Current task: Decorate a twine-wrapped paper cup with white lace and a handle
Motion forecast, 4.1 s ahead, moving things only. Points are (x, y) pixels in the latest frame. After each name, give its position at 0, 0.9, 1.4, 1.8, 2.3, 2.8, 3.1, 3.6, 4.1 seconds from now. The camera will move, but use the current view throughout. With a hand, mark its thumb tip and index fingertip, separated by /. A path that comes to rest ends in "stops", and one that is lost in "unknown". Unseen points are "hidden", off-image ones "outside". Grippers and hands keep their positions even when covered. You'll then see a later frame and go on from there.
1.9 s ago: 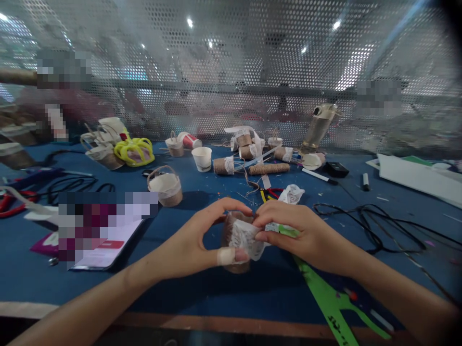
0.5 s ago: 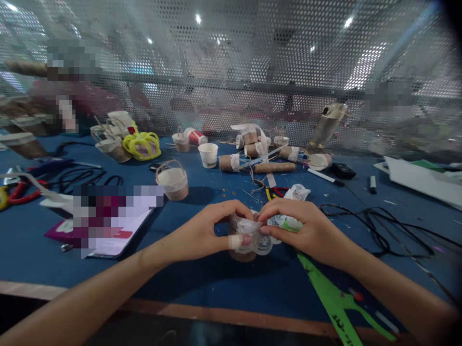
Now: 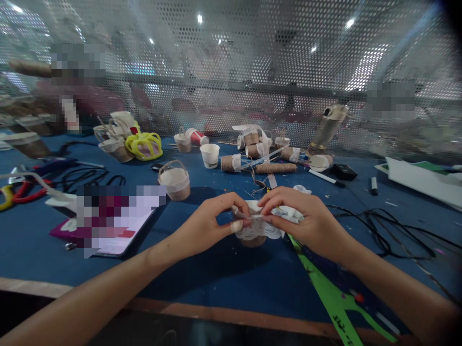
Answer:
twine-wrapped paper cup: (252, 231) (240, 196) (253, 203) (252, 203) (233, 165) (221, 201) stops
long white lace strip: (261, 222) (263, 221) (260, 228) (257, 228) (257, 243) (253, 242) (253, 240) (252, 244) (253, 235)
red and yellow scissors: (276, 192) (276, 192) (276, 192) (276, 192) (276, 192) (276, 192) (277, 187) (284, 178) (301, 156)
left hand: (248, 223)/(246, 221) (240, 225)/(238, 225) (238, 241)/(236, 244) (231, 244)/(232, 243) (242, 275)/(235, 269) (247, 240)/(238, 236) (246, 232)/(236, 231) (247, 241)/(236, 239) (249, 229)/(247, 228)
right hand: (265, 216)/(265, 219) (265, 195)/(250, 199) (271, 193)/(255, 195) (268, 202)/(263, 196) (266, 166)/(258, 155) (282, 194)/(285, 193) (284, 192)/(283, 186) (301, 169)/(301, 170) (352, 153)/(348, 156)

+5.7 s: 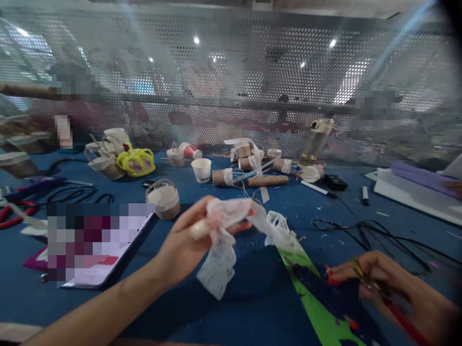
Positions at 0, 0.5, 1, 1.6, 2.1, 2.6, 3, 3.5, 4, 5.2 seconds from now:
long white lace strip: (238, 217) (218, 240) (227, 257) (222, 264) (231, 255) (245, 267) (252, 267) (251, 273) (241, 305) (246, 256)
red and yellow scissors: (375, 288) (340, 270) (325, 226) (289, 254) (293, 270) (288, 281) (289, 290) (290, 291) (291, 292) (291, 268)
blue hot glue gun: (336, 296) (316, 269) (295, 228) (299, 234) stops
bright green card strip: (310, 298) (299, 279) (284, 237) (279, 219) stops
left hand: (220, 217)/(219, 218) (207, 267)/(226, 214) (246, 248)/(237, 254) (241, 241)/(229, 219) (246, 256)/(250, 218) (260, 272)/(262, 230) (269, 283)/(274, 242) (271, 293)/(274, 260) (271, 294)/(264, 287) (261, 269)/(249, 276)
right hand: (353, 298)/(351, 276) (352, 287)/(342, 270) (315, 227)/(321, 218) (279, 262)/(267, 246) (292, 308)/(279, 270) (277, 321)/(269, 280) outside/(245, 267) outside/(269, 298) outside/(273, 276) (273, 291)/(270, 262)

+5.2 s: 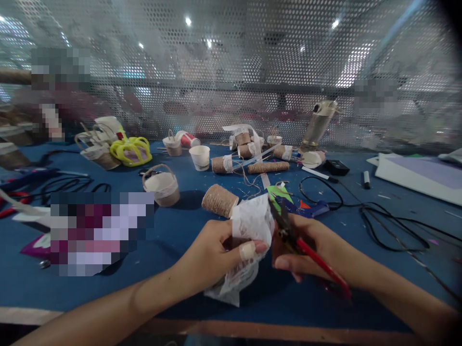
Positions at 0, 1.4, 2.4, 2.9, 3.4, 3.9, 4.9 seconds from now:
long white lace strip: (249, 235) (252, 237) (265, 251) (262, 255) (242, 238) (255, 241) (260, 243)
red and yellow scissors: (297, 242) (316, 219) (325, 210) (315, 220) (315, 252) (317, 260) (306, 264)
left hand: (265, 246)/(253, 254) (245, 253)/(256, 253) (275, 278)/(272, 252) (274, 273)/(281, 252) (256, 233)/(256, 213) (266, 258)/(266, 226) (282, 277)/(277, 246)
right hand: (278, 266)/(274, 241) (284, 236)/(287, 212) (289, 223)/(300, 199) (281, 240)/(286, 215) (320, 302)/(292, 262) (310, 307)/(296, 267) (310, 329)/(291, 277)

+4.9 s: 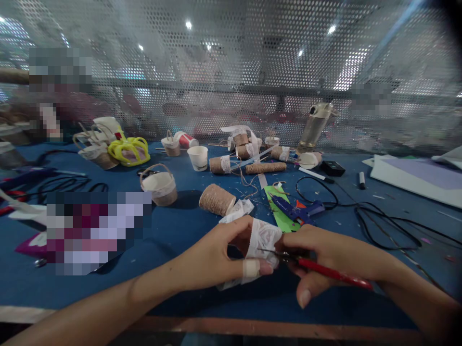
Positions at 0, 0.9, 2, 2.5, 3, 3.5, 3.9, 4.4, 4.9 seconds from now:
long white lace strip: (254, 240) (242, 229) (241, 228) stops
red and yellow scissors: (300, 260) (297, 258) (289, 264) (287, 265) (288, 265) (287, 266) (292, 251) (294, 251) (293, 258)
left hand: (275, 272)/(271, 242) (272, 253)/(265, 274) (279, 275)/(251, 295) (276, 270)/(257, 297) (275, 274)/(265, 296) (272, 278)/(263, 297) (273, 254)/(262, 280) (285, 276)/(268, 279) (279, 259)/(251, 288)
right hand: (301, 322)/(285, 273) (330, 336)/(276, 256) (322, 341)/(279, 261) (300, 328)/(277, 262) outside/(282, 263) outside/(280, 261) (334, 292)/(283, 255) (328, 300)/(281, 256) (356, 301)/(280, 259)

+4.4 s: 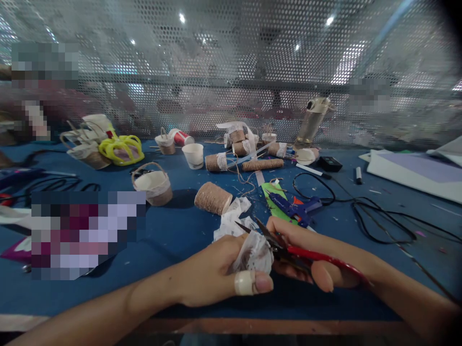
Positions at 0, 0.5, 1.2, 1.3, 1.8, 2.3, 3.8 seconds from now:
long white lace strip: (237, 227) (236, 225) (236, 225) (236, 226) (236, 226) (237, 226) (284, 157)
red and yellow scissors: (290, 251) (288, 259) (286, 264) (286, 266) (284, 266) (287, 264) (339, 83)
left hand: (280, 278)/(263, 279) (274, 259)/(246, 289) (274, 270)/(246, 294) (275, 273)/(247, 295) (277, 276)/(243, 293) (277, 276)/(245, 291) (255, 292)/(280, 292)
right hand: (324, 303)/(277, 255) (354, 307)/(276, 258) (324, 295)/(276, 264) (333, 304)/(277, 263) (323, 329)/(277, 265) (328, 325)/(276, 261) (326, 84)/(333, 73)

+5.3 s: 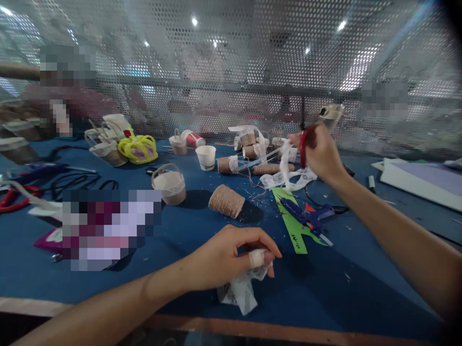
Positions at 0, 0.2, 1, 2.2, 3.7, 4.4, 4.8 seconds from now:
short white lace piece: (243, 285) (240, 280) (243, 264) (255, 284) (256, 295) (267, 264) (262, 265)
red and yellow scissors: (303, 139) (301, 152) (288, 228) (289, 221) (294, 252) stops
left hand: (276, 254)/(280, 262) (270, 240)/(272, 245) (257, 218)/(258, 212) (254, 217)/(261, 219) (280, 219)/(290, 234) (257, 258)/(256, 273) (270, 232)/(273, 214)

